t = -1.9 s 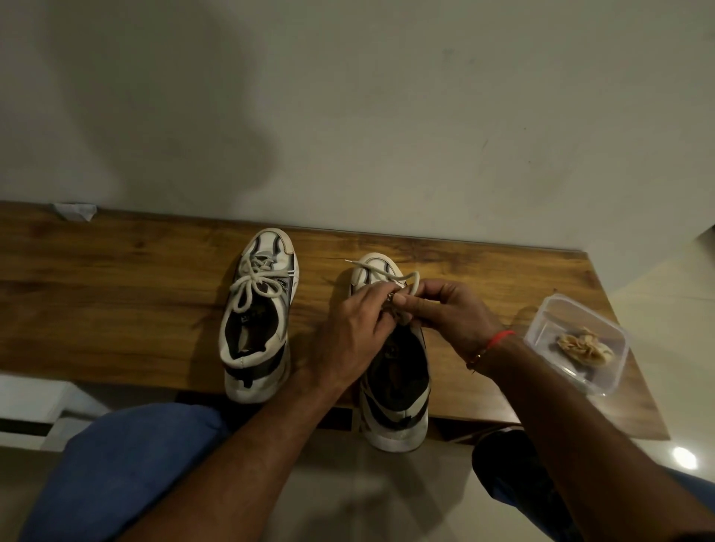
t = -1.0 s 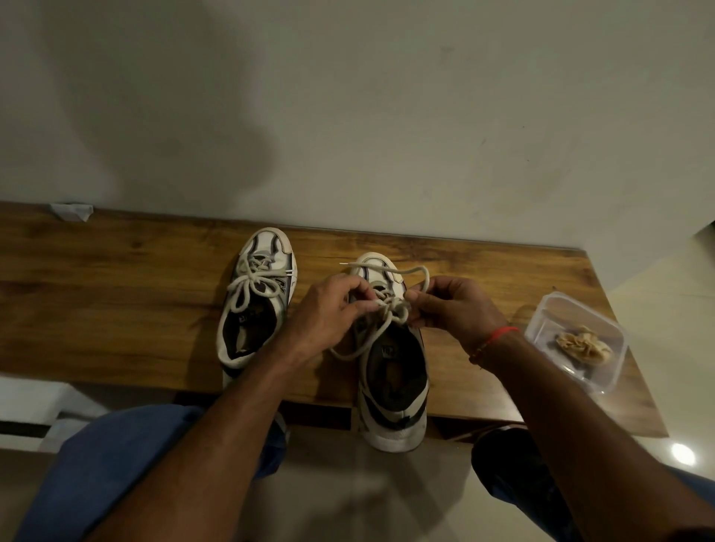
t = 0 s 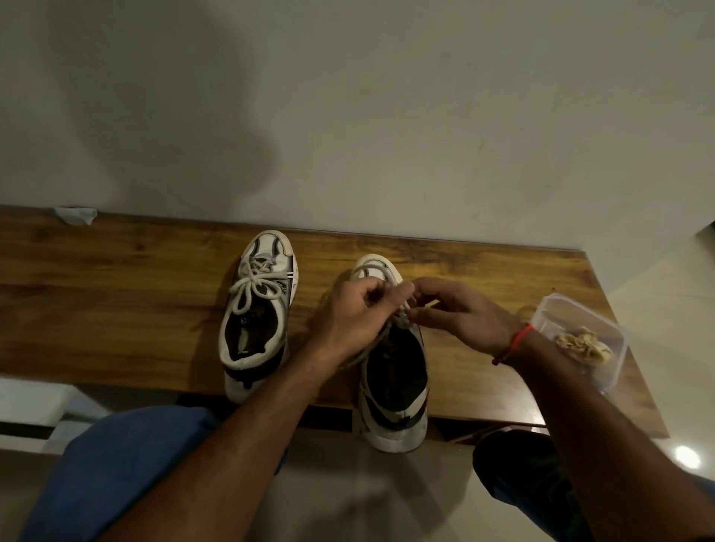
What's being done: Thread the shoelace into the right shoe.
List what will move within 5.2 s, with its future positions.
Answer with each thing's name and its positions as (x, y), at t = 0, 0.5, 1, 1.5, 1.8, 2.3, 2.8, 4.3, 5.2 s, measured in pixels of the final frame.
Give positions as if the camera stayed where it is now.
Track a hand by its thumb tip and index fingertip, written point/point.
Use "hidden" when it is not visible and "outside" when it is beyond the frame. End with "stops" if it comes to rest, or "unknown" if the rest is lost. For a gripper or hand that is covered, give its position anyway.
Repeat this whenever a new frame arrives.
white and navy sneaker (right foot): (391, 359) (391, 359) (391, 359) (391, 359) (391, 359) (392, 357) (376, 351) (377, 365) (377, 366)
off-white shoelace: (400, 306) (425, 323) (403, 330) (397, 325) (397, 325) (396, 323) (380, 316) (373, 319) (375, 329)
left hand: (407, 280)/(399, 294) (443, 342)/(437, 331) (398, 319)/(385, 315) (384, 315)/(384, 309) (392, 320)/(390, 315) (391, 315)/(390, 311) (365, 294)/(363, 295) (320, 254)/(326, 257) (337, 325)/(341, 330)
right hand: (413, 307)/(396, 302) (436, 264)/(422, 258) (429, 286)/(413, 277) (411, 311)/(399, 306) (406, 310)/(397, 307) (405, 315)/(397, 315) (394, 311)/(389, 312) (386, 325)/(379, 322) (389, 334)/(379, 321)

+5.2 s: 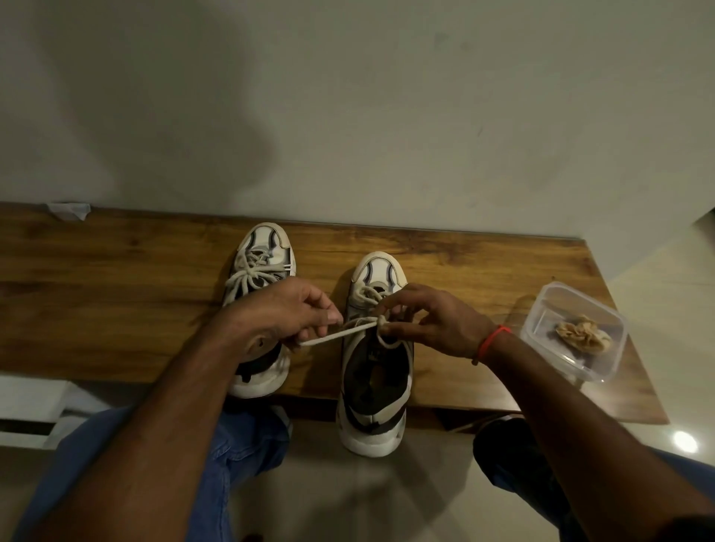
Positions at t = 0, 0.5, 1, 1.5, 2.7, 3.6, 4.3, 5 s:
left hand: (335, 317)/(339, 322) (371, 318)/(373, 315) (376, 312)/(375, 308) (370, 317)/(379, 310) (375, 320)/(374, 309) (368, 309)/(372, 303) (355, 280)/(351, 271) (277, 242)/(283, 240)
right hand: (387, 325)/(377, 312) (389, 320)/(390, 317) (390, 318)/(388, 319) (392, 316)/(388, 317) (389, 314)/(387, 317) (400, 311)/(396, 316) (433, 290)/(436, 305) (379, 325)/(378, 310)

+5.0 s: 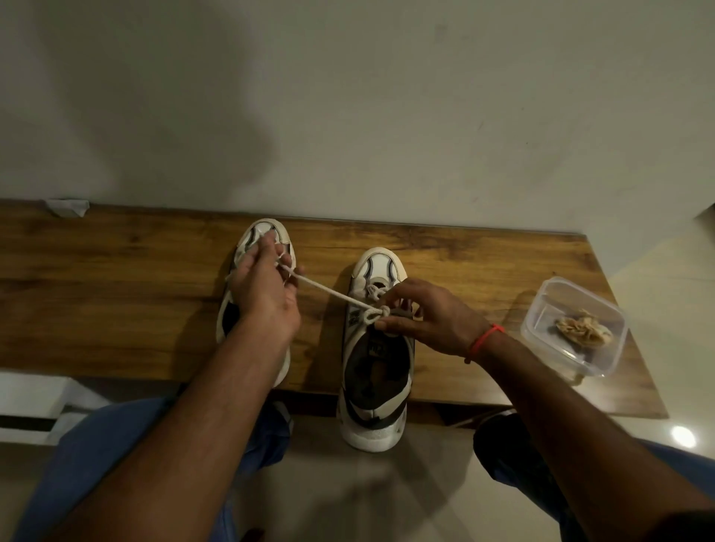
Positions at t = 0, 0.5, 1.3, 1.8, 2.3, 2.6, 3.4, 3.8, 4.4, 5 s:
off-white shoelace: (370, 307) (378, 311) (382, 309) (383, 311) (384, 310) (383, 311) (385, 314) (386, 313) stops
left hand: (277, 238)/(283, 236) (370, 292)/(372, 288) (384, 309)/(381, 306) (374, 312)/(382, 304) (374, 312)/(381, 303) (376, 310)/(381, 307) (380, 314)/(387, 304) (380, 316)/(385, 305) (395, 317)/(395, 299) (392, 314)/(380, 306)
right hand: (380, 320)/(379, 305) (390, 316)/(394, 313) (389, 315)/(390, 312) (391, 316)/(391, 314) (391, 315)/(391, 313) (391, 314)/(391, 313) (397, 311)/(393, 315) (396, 311)/(394, 313) (405, 311)/(404, 313) (420, 296)/(415, 302)

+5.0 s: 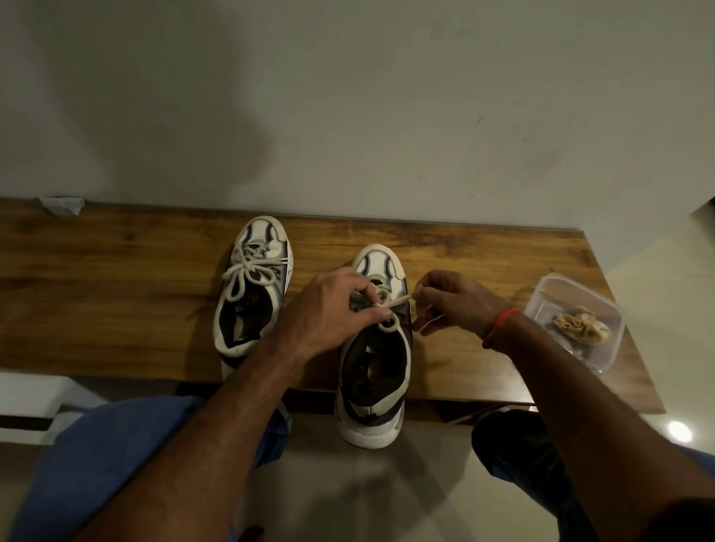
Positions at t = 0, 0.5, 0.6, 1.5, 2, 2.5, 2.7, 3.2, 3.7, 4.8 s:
white and navy sneaker (right foot): (375, 350) (375, 350) (375, 350) (374, 348) (376, 349) (383, 347) (383, 347) (387, 343) (388, 341) (373, 340)
white and navy sneaker (left foot): (252, 304) (252, 304) (252, 304) (252, 304) (252, 304) (252, 304) (252, 304) (252, 304) (252, 304) (293, 329)
off-white shoelace: (387, 306) (382, 307) (382, 307) (377, 305) (378, 303) (384, 302) (381, 303) (384, 298) (387, 296) (369, 287)
left hand: (390, 311)/(378, 303) (367, 294)/(388, 278) (369, 295)/(388, 280) (368, 300)/(386, 292) (371, 296)/(373, 290) (374, 300)/(381, 290) (372, 311)/(378, 297) (370, 290)/(371, 283) (379, 276)/(374, 240) (326, 357)/(276, 273)
right hand: (418, 293)/(413, 298) (394, 308)/(392, 308) (400, 302)/(395, 301) (375, 337)/(384, 306) (385, 318)/(386, 309) (399, 314)/(401, 306) (392, 322)/(394, 310) (407, 301)/(405, 298) (389, 316)/(388, 259) (370, 379)/(386, 281)

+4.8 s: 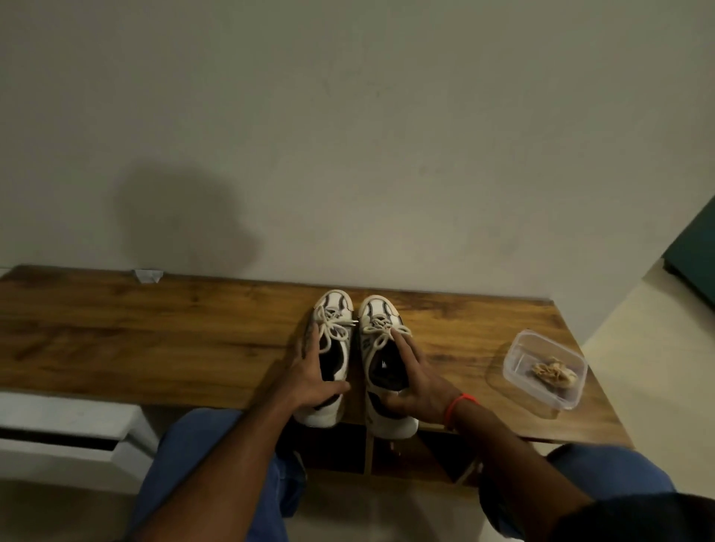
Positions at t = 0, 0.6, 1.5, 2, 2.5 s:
white and navy sneaker (right foot): (385, 365) (383, 358) (380, 329) stops
white and navy sneaker (left foot): (327, 358) (334, 350) (332, 326) stops
off-white shoelace: (382, 329) (384, 322) (379, 297) stops
left hand: (349, 386)/(313, 321) (347, 390)/(325, 330) (341, 367)/(326, 312) (342, 363)/(327, 310) (359, 353)/(316, 298)
right hand: (383, 399)/(394, 325) (373, 390)/(396, 321) (372, 351)/(392, 295) (372, 352)/(392, 294) (362, 347)/(390, 295)

